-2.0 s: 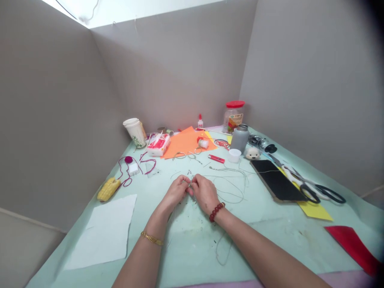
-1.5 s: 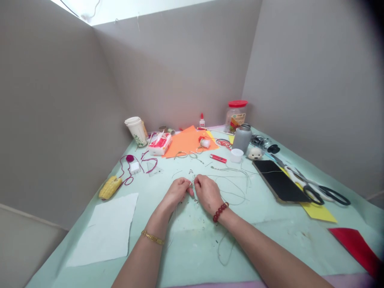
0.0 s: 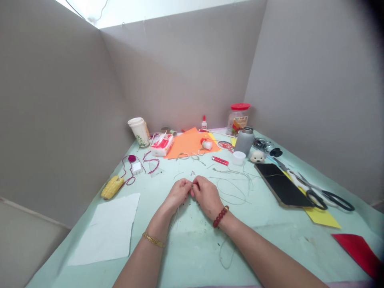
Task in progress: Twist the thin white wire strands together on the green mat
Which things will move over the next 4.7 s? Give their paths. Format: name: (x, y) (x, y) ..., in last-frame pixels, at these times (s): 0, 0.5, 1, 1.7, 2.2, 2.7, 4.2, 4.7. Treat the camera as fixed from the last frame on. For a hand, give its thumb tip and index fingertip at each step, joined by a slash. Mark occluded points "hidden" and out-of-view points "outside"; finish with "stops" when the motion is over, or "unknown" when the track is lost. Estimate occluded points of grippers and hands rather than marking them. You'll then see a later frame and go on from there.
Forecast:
left hand: (193, 183)/(192, 189) (193, 182)/(192, 190) (192, 182)/(190, 189) (191, 184)/(191, 188) (191, 185)/(192, 190) (189, 183)/(190, 189) (188, 189)/(194, 185) (188, 187)/(193, 186)
right hand: (197, 186)/(195, 190) (196, 185)/(194, 186) (197, 186)/(196, 188) (240, 186)/(236, 188) (228, 183)/(224, 180) (200, 187)/(200, 191) (201, 183)/(200, 182) (197, 186)/(198, 187)

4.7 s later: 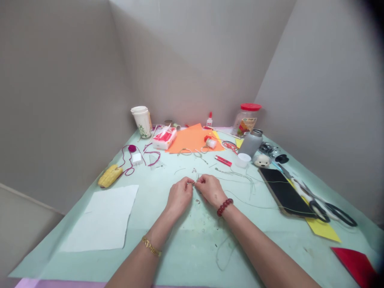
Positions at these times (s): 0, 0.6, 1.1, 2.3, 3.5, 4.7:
left hand: (190, 185)/(194, 184) (189, 185)/(194, 184) (189, 186)/(195, 184) (196, 179)/(195, 184) (198, 182)/(197, 182) (195, 183)/(195, 184)

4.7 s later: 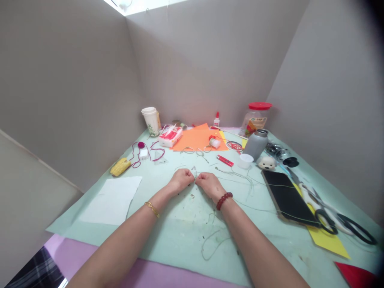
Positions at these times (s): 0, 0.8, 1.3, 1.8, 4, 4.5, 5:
gray metal water bottle: (256, 145) (256, 145) (256, 144) (255, 144) hidden hidden outside
right hand: (197, 181)/(198, 184) (199, 182)/(196, 185) (260, 145)/(274, 144) (249, 142)/(265, 140) unknown

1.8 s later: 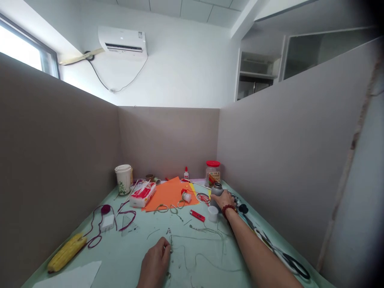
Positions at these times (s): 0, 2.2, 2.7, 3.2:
gray metal water bottle: (217, 195) hidden hidden outside

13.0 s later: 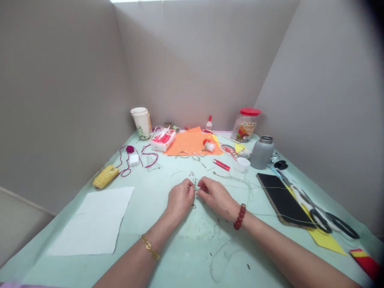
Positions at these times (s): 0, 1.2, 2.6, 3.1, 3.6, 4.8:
right hand: (201, 189)/(201, 189) (202, 187)/(201, 193) (197, 194)/(192, 188) (198, 190)/(197, 192) (200, 189)/(195, 188) (195, 186)/(198, 187)

